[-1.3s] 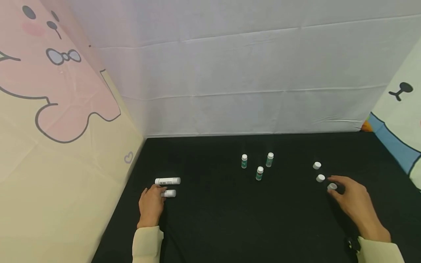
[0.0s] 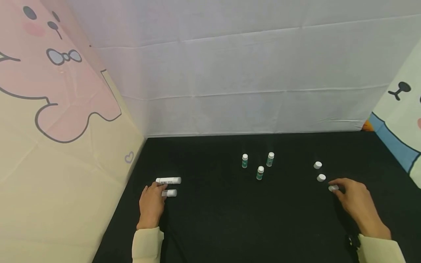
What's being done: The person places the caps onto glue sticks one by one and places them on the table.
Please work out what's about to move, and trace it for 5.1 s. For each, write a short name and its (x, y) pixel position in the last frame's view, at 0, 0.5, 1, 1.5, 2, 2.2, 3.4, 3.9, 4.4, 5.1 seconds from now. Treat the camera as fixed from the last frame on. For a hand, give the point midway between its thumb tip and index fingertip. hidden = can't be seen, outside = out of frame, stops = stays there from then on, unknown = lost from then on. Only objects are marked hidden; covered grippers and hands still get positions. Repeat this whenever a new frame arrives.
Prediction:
small white cap: (333, 188) (333, 187) (330, 183) (324, 181) (318, 182) (315, 182) (297, 181) (292, 180) (289, 180) (286, 182)
left hand: (163, 192) (169, 187) (185, 182) (198, 179) (211, 179) (214, 179) (238, 179) (244, 179) (250, 176) (256, 173)
right hand: (331, 187) (332, 186) (329, 184) (324, 182) (317, 182) (314, 182) (296, 180) (292, 180) (289, 180) (285, 180)

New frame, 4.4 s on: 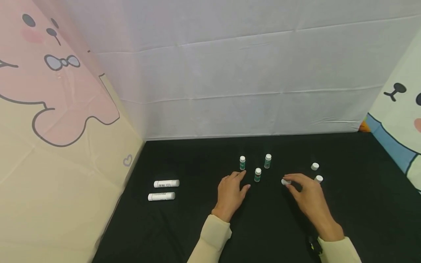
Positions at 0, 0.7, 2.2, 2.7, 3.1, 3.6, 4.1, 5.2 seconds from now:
small white cap: (286, 181) (283, 183) (284, 183) (282, 183) (280, 183) (273, 184) (268, 185) (263, 188)
green glue stick: (257, 175) (257, 175) (258, 175) (255, 178) (254, 182) (252, 184) (253, 186) (254, 190)
left hand: (247, 178) (253, 174) (260, 175) (258, 178) (257, 183) (255, 185) (255, 186) (257, 189)
right hand: (285, 181) (282, 182) (282, 182) (280, 182) (278, 182) (272, 183) (267, 186) (263, 188)

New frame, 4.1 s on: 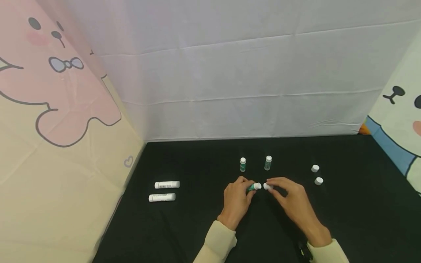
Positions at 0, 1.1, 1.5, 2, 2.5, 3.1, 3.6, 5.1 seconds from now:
small white cap: (268, 186) (263, 189) (262, 191) (262, 192) (262, 192) (262, 193) (263, 194) (251, 190)
green glue stick: (253, 187) (254, 191) (254, 192) (255, 193) (255, 193) (256, 194) (257, 194) (244, 190)
left hand: (255, 188) (257, 191) (258, 192) (257, 192) (257, 193) (258, 193) (258, 194) (246, 190)
right hand: (267, 187) (264, 189) stops

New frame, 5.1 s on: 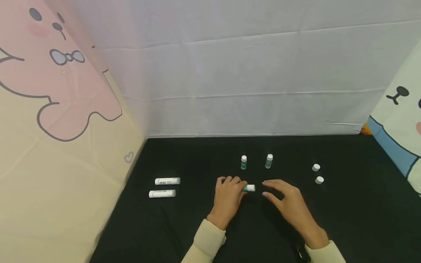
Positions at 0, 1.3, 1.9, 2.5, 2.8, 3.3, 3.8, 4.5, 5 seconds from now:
small white cap: (251, 188) (225, 183) (214, 180) (208, 177) (206, 176) (203, 176) stops
green glue stick: (245, 188) (219, 183) (209, 181) (202, 178) (200, 177) (197, 176) stops
left hand: (247, 188) (221, 183) (211, 180) (203, 178) (202, 178) (198, 177) stops
right hand: (262, 189) (284, 185) (299, 182) (308, 180) (312, 179) (315, 180) stops

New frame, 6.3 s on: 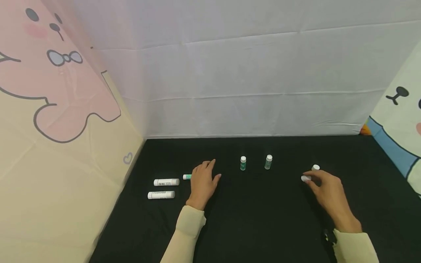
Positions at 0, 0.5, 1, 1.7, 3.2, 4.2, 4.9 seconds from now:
small white cap: (306, 178) (297, 179) (290, 181) (278, 181) (279, 183) (268, 184) (263, 184)
green glue stick: (243, 163) (243, 163) (243, 163) (243, 163) (243, 166) (243, 176) (248, 184)
left hand: (217, 167) (231, 168) (237, 166) (241, 162) (245, 165) (246, 176) (250, 184)
right hand: (305, 179) (296, 179) (289, 180) (277, 181) (277, 183) (267, 184) (263, 184)

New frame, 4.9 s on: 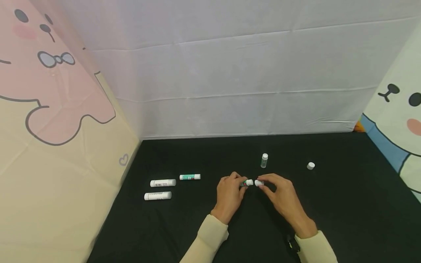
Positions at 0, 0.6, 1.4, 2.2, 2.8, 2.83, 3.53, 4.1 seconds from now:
small white cap: (259, 183) (257, 184) (255, 186) (254, 190) (254, 191) (254, 191) (253, 190) (242, 187)
green glue stick: (245, 183) (246, 185) (247, 187) (249, 190) (249, 190) (249, 190) (248, 189) (236, 187)
left hand: (247, 183) (249, 185) (251, 187) (250, 190) (250, 193) (250, 193) (249, 189) (237, 186)
right hand: (259, 183) (257, 183) (255, 186) (253, 190) (252, 191) (252, 191) (252, 191) (258, 189)

